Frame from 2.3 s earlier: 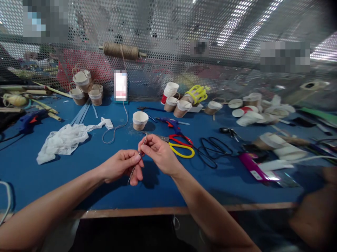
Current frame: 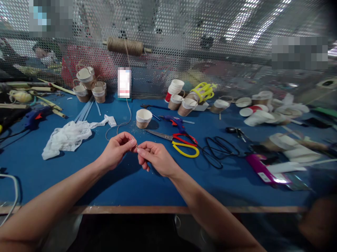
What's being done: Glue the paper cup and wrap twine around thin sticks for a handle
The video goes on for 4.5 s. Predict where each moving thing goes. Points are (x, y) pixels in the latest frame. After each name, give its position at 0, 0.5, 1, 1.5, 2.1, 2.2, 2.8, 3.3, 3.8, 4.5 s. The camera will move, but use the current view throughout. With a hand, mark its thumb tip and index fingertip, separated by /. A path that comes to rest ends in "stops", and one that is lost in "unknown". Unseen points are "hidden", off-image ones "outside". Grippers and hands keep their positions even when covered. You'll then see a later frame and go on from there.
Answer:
thin stick: (144, 157) (139, 141) (136, 137) (146, 135) (166, 128) (167, 129) (190, 142) (167, 137) (170, 133) (225, 124)
left hand: (138, 141)/(133, 142) (124, 128)/(120, 133) (120, 125)/(115, 130) (134, 138)/(128, 141) (129, 189)/(123, 157) (136, 194)/(126, 158) (123, 154)/(123, 151) (127, 140)/(127, 139) (133, 142)/(134, 145) unknown
right hand: (137, 150)/(136, 153) (144, 138)/(140, 140) (142, 139)/(141, 143) (155, 129)/(155, 131) (183, 117)/(179, 124) (185, 117)/(179, 124) (213, 127)/(207, 135) (181, 123)/(178, 130) (181, 123)/(177, 129) (254, 105)/(243, 116)

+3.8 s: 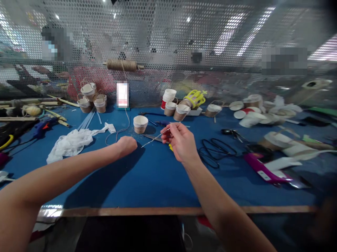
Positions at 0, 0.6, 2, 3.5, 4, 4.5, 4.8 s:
thin stick: (162, 133) (204, 120) (126, 145) (125, 153) (126, 153) (126, 153) (126, 150)
blue hot glue gun: (164, 125) (164, 125) hidden (162, 142) stops
right hand: (170, 123)/(168, 129) (221, 103)/(216, 113) unknown

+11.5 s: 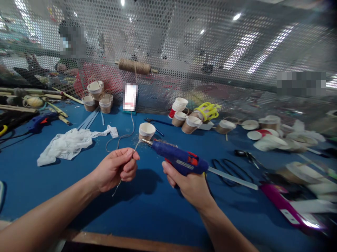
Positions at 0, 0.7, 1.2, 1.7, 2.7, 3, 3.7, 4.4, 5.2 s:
thin stick: (126, 167) (129, 160) (129, 159) (130, 159) (128, 156) (128, 158) (129, 161) stops
blue hot glue gun: (180, 157) (182, 159) (182, 161) (182, 162) (181, 163) (179, 164) (180, 164) stops
right hand: (163, 160)/(167, 172) (163, 161)/(168, 173) (163, 163)/(165, 172) (163, 164)/(164, 170) (165, 169)/(165, 173) (163, 169)/(160, 168) (163, 168)/(162, 166) (164, 165)/(166, 173) (163, 165)/(162, 171)

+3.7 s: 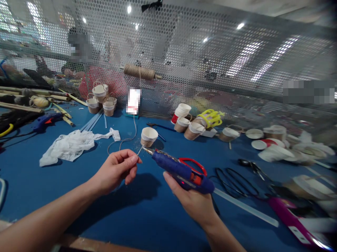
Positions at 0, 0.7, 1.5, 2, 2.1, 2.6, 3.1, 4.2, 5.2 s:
thin stick: (131, 167) (131, 167) (130, 169) (127, 169) (128, 169) (132, 168) (135, 168) (138, 167) (156, 170)
blue hot glue gun: (183, 172) (185, 171) (184, 171) (182, 166) (182, 164) (182, 158) (195, 144) (184, 145) (184, 145)
left hand: (139, 156)/(139, 163) (139, 154)/(141, 165) (138, 155)/(140, 166) (135, 155)/(137, 162) (135, 155)/(136, 162) (139, 157)/(139, 166) (142, 161)/(137, 168) (143, 165)/(141, 164) (128, 137)/(127, 139)
right hand: (165, 175)/(163, 173) (166, 173)/(168, 180) (165, 173)/(164, 178) (165, 168)/(164, 178) (164, 168)/(164, 177) (167, 163)/(165, 172) (185, 144)/(188, 149) (148, 158)/(140, 164) (157, 157)/(156, 162)

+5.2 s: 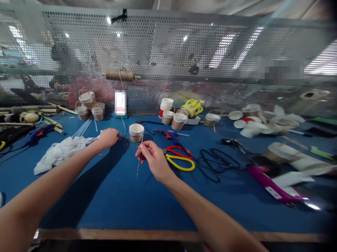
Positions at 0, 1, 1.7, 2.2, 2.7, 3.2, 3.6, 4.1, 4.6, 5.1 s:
strand of jute twine: (118, 137) (115, 138) (111, 137) (119, 141) (126, 150) (127, 148) stops
left hand: (118, 136)/(118, 138) (115, 137)/(114, 139) (108, 134)/(110, 136) (127, 141)/(126, 143) (133, 148)/(130, 152) (133, 146)/(130, 150) (132, 146)/(129, 150) (131, 145)/(127, 149) (131, 146)/(127, 148) (132, 146)/(129, 146)
right hand: (140, 145)/(140, 150) (139, 145)/(139, 150) (138, 146)/(140, 150) (133, 148)/(134, 153) (136, 150)/(137, 156) (135, 151)/(137, 158) (138, 150)/(135, 148) (137, 151)/(133, 144) stops

